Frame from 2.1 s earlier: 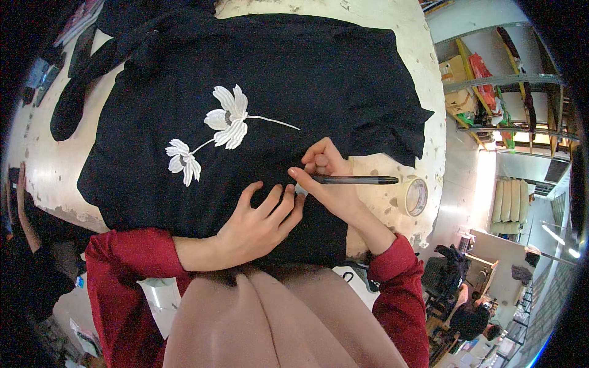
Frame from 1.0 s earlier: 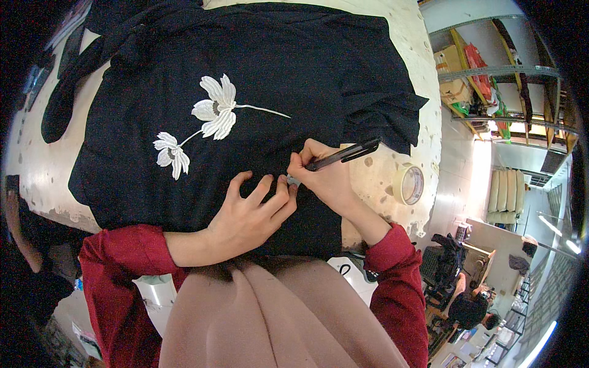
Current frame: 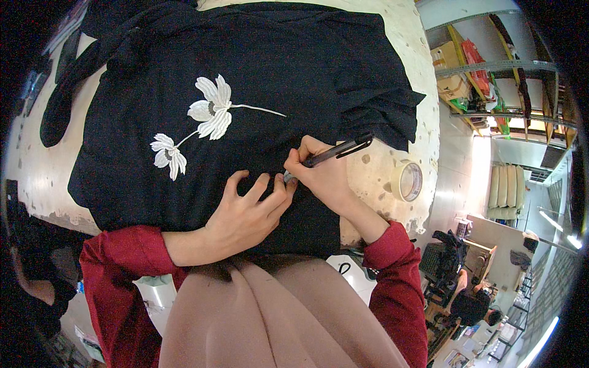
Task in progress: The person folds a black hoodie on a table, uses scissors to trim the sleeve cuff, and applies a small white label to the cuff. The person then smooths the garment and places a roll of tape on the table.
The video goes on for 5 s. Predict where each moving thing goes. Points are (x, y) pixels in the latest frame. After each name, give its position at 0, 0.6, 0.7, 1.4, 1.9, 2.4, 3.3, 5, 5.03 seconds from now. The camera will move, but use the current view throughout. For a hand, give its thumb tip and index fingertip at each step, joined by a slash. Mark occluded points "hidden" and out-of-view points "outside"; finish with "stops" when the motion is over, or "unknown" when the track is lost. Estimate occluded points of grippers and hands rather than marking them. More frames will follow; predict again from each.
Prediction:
black pen: (333, 152) (345, 136) (340, 141) (343, 142) (339, 144) (340, 143) (343, 139) (332, 159) (332, 159)
right hand: (288, 153)/(302, 164) (293, 145)/(307, 158) (293, 146)/(306, 157) (293, 145)/(306, 157) (293, 144)/(307, 156) (293, 143)/(308, 154) (298, 139)/(311, 153) (285, 162)/(302, 173) (284, 162)/(302, 172)

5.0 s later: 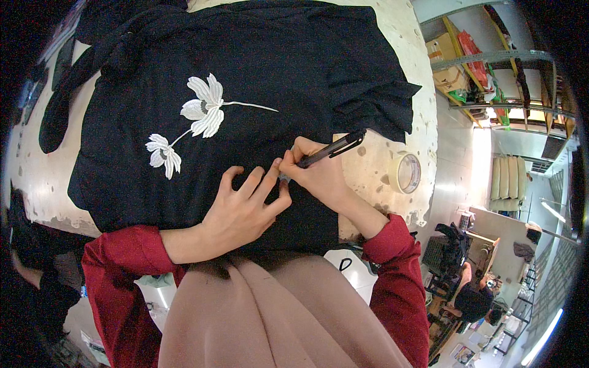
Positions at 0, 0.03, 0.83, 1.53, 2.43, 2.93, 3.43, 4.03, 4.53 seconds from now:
black pen: (328, 150) (327, 150) (329, 149) (330, 144) (333, 139) (337, 138) (345, 127) (337, 134) (342, 132)
left hand: (271, 209)/(282, 189) (271, 209)/(282, 189) (271, 207)/(282, 186) (271, 206)/(282, 186) (271, 206)/(291, 172) stops
right hand: (280, 155)/(298, 165) (280, 155)/(298, 165) (283, 151)/(300, 159) (287, 146)/(301, 155) (293, 139)/(307, 150) (294, 137)/(310, 149) (296, 134)/(310, 147) stops

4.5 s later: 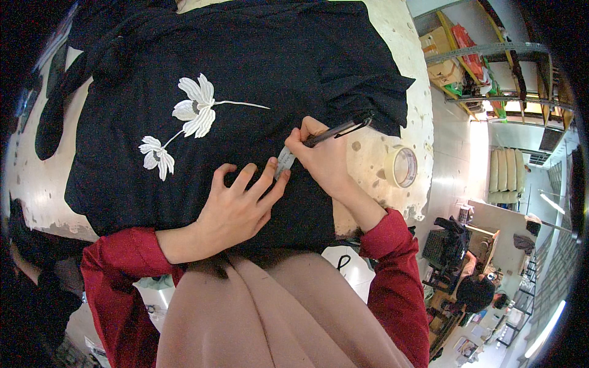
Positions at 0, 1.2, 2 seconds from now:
black pen: (335, 131) hidden (406, 176)
left hand: (263, 206)/(288, 174) (285, 249)/(312, 213) (263, 122)/(281, 97)
right hand: (287, 136)/(301, 142) (296, 140)/(306, 141) (307, 134)/(314, 117)

